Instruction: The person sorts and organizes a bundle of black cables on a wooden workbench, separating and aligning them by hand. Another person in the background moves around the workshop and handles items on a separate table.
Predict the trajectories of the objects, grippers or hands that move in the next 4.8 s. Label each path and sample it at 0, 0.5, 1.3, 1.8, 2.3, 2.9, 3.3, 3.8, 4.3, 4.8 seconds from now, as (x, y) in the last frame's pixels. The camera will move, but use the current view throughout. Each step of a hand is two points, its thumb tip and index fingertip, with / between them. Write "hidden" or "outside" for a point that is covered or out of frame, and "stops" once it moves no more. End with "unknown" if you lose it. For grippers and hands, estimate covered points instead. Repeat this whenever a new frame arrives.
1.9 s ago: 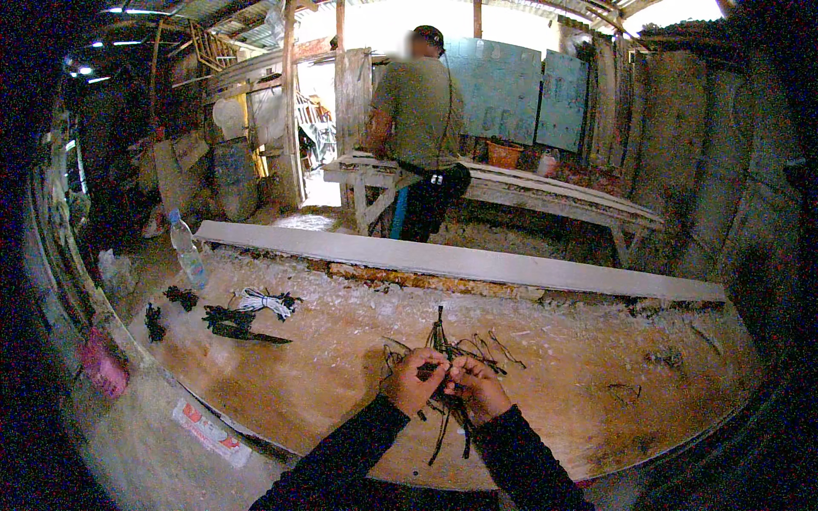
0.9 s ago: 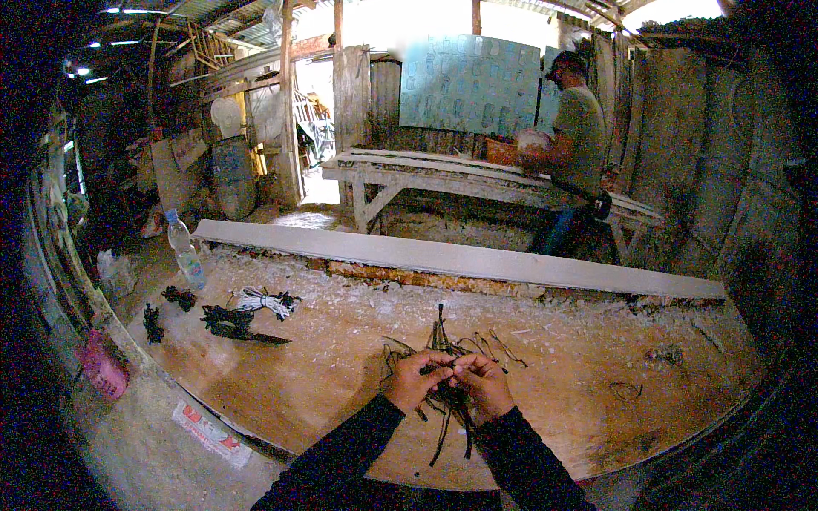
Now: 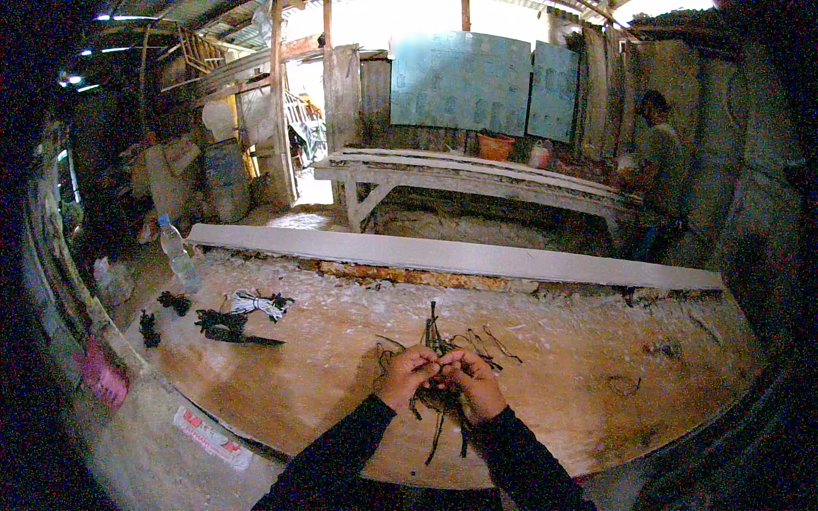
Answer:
short black cable: (440, 363) (424, 356) (440, 355) (439, 356) (429, 353) (441, 358) (441, 365) (414, 366) (433, 369) (457, 380)
left hand: (438, 366)/(436, 362) (396, 342)/(393, 342) (426, 361)/(426, 350) (422, 359)/(422, 353) (412, 351)/(411, 343) (434, 381)/(433, 345) (423, 365)/(420, 356) (402, 348)/(399, 343) (421, 362)/(420, 358) (439, 405)/(434, 401)
right hand: (448, 368)/(445, 362) (452, 376)/(462, 373) (456, 365)/(462, 349) (450, 368)/(455, 352) (459, 365)/(453, 354) (450, 372)/(459, 349) (463, 362)/(464, 353) (435, 389)/(433, 381) (444, 381)/(450, 376) (475, 362)/(474, 355)

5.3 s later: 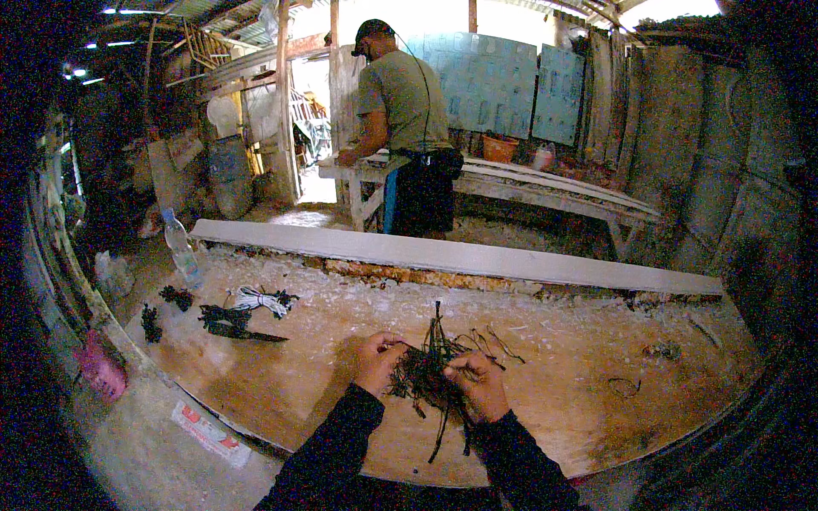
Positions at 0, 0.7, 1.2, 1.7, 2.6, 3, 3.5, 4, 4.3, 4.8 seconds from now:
short black cable: (428, 359) (428, 376) (457, 371) (415, 365) (453, 369) (450, 363) (412, 372) (446, 375) (460, 381) (453, 364)
left hand: (406, 345)/(404, 343) (420, 357)/(416, 357) (438, 391)/(432, 389) (399, 341)/(393, 339) (435, 390)/(431, 385) (431, 366)/(421, 368) (406, 346)/(402, 345) (438, 383)/(434, 380) (448, 412)/(441, 404) (438, 376)/(426, 377)
right hand: (449, 372)/(448, 368) (433, 397)/(441, 389) (473, 352)/(470, 349) (432, 389)/(429, 380) (470, 356)/(477, 355) (470, 355)/(471, 351) (426, 400)/(423, 394) (457, 372)/(465, 372) (473, 361)/(473, 354) (467, 355)/(467, 352)

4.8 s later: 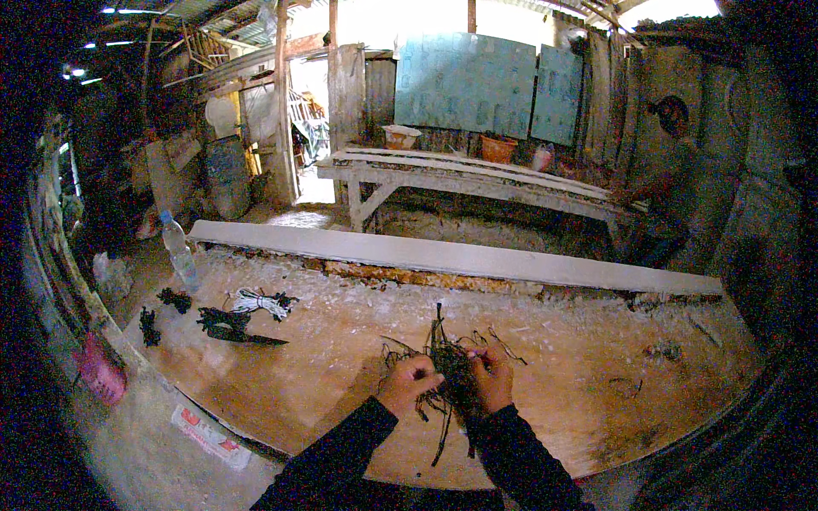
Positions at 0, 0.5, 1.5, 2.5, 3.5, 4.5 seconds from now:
short black cable: (456, 367) (411, 371) (463, 381) (410, 373) (432, 376) (415, 369)
left hand: (441, 379)/(429, 380) (402, 348)/(399, 347) (451, 405)/(442, 401) (399, 347)/(394, 348) (427, 360)/(420, 362) (404, 344)/(400, 346)
right hand: (470, 358)/(470, 355) (428, 399)/(417, 393) (473, 358)/(478, 356) (422, 403)/(416, 392) (437, 393)/(448, 388) (429, 396)/(423, 389)

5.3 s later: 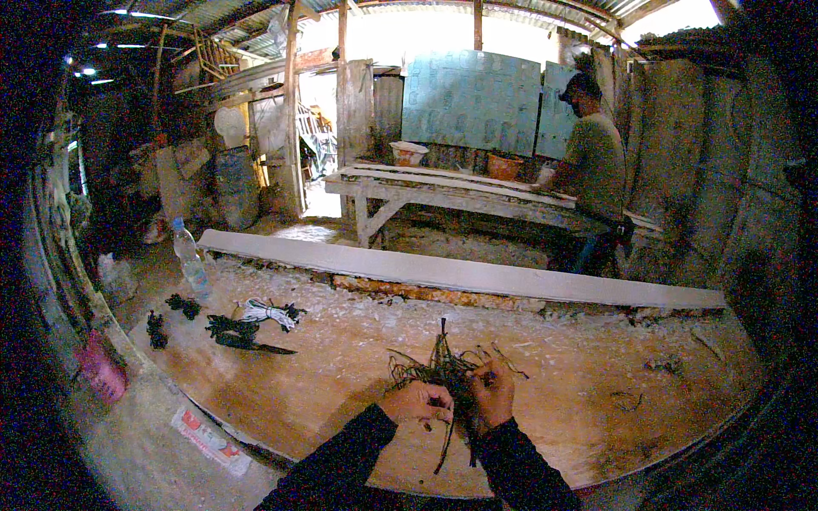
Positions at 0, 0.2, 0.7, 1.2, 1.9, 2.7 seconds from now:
short black cable: (461, 391) (464, 388) (444, 373) (418, 382) (459, 388) (456, 375)
left hand: (452, 413)/(451, 410) (457, 411)/(451, 410) (426, 365)/(418, 365) (411, 359)/(409, 358) (450, 404)/(442, 400) (442, 383)/(430, 383)
right hand: (475, 376)/(479, 374) (476, 373)/(474, 366) (462, 377)/(463, 373) (429, 413)/(421, 405) (468, 379)/(474, 379) (472, 366)/(476, 365)

